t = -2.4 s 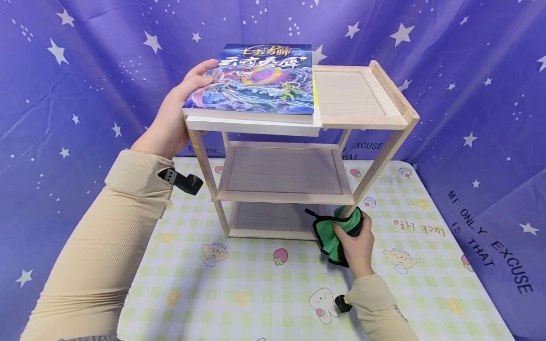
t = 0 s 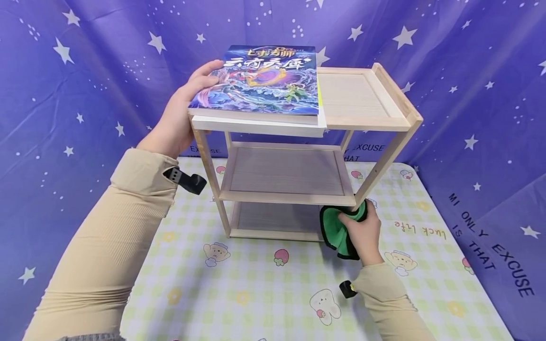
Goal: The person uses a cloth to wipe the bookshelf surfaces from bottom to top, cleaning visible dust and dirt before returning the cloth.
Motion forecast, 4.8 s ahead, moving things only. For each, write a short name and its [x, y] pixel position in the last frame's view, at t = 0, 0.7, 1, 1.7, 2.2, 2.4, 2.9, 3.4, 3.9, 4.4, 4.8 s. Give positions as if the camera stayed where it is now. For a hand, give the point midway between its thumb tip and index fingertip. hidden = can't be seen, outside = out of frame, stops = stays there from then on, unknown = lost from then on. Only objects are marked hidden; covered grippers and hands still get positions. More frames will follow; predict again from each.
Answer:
green cloth with black trim: [340, 229] [344, 226] [344, 226] [344, 228] [340, 233] [338, 235] [334, 239] [331, 243] [330, 244] [331, 248] [334, 250]
right hand: [356, 206] [354, 205] [352, 207] [352, 207] [349, 213] [348, 214] [347, 218] [346, 222] [346, 226] [349, 232] [352, 236]

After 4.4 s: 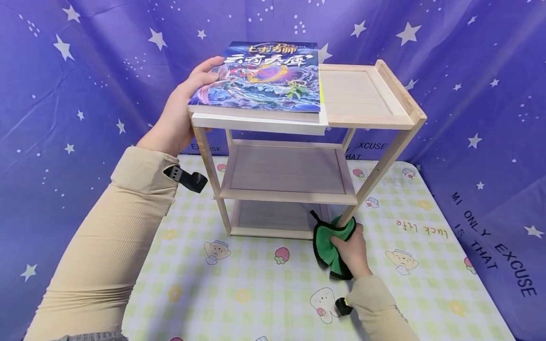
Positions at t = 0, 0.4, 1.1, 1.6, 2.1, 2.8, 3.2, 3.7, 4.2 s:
green cloth with black trim: [332, 247] [335, 249] [342, 257] [316, 259] [282, 247] [241, 240] [232, 235] [225, 235] [226, 236]
right hand: [351, 231] [353, 235] [360, 242] [330, 241] [292, 227] [250, 222] [241, 217] [231, 217] [231, 224]

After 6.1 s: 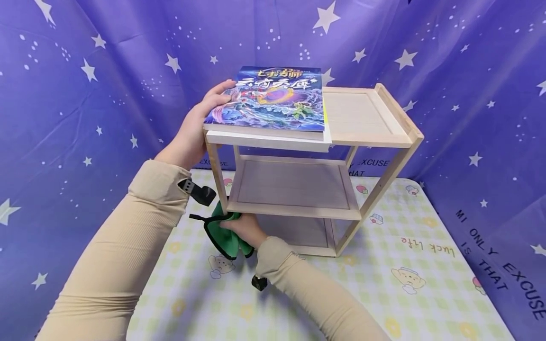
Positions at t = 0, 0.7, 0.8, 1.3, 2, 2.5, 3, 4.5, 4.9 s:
green cloth with black trim: [225, 232] [230, 234] [231, 235] [231, 238] [231, 244] [231, 247] stops
right hand: [229, 217] [233, 229] [233, 229] [232, 231] [232, 230] [232, 236] stops

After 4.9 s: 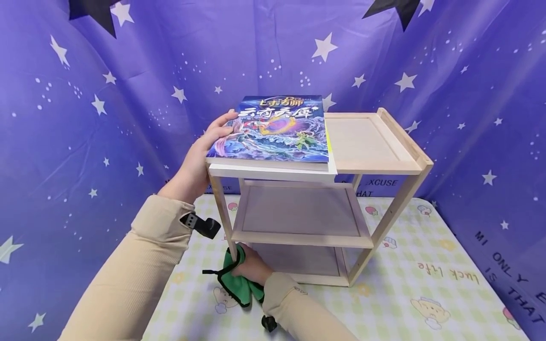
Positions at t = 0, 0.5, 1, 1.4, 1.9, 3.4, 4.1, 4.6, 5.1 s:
green cloth with black trim: [237, 278] [238, 276] [236, 271] [234, 267] [232, 262] [232, 263] [234, 270] [238, 277] [238, 278]
right hand: [238, 264] [240, 255] [236, 254] [234, 253] [232, 250] [232, 252] [236, 253] [241, 261] [242, 264]

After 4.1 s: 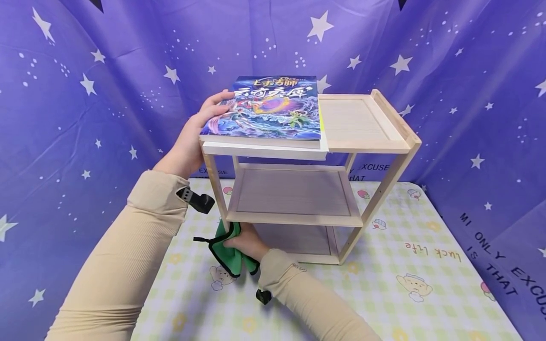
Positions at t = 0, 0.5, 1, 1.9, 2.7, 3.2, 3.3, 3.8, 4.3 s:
green cloth with black trim: [229, 251] [233, 258] [233, 259] [244, 252] [259, 246] [264, 252] [265, 252] [266, 236] [274, 191]
right hand: [231, 235] [236, 243] [237, 246] [252, 234] [260, 240] [263, 250] [263, 251] [270, 233] [276, 191]

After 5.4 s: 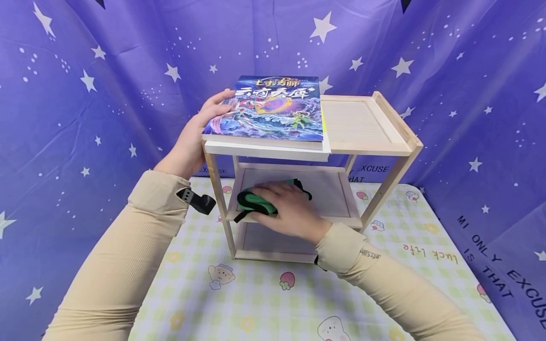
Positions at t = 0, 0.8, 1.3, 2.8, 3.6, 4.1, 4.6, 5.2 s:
green cloth with black trim: [269, 200] [263, 203] [262, 204] [299, 207] [324, 207] [327, 207] [317, 203] [300, 195]
right hand: [258, 205] [252, 213] [248, 216] [290, 218] [315, 219] [317, 219] [306, 211] [287, 204]

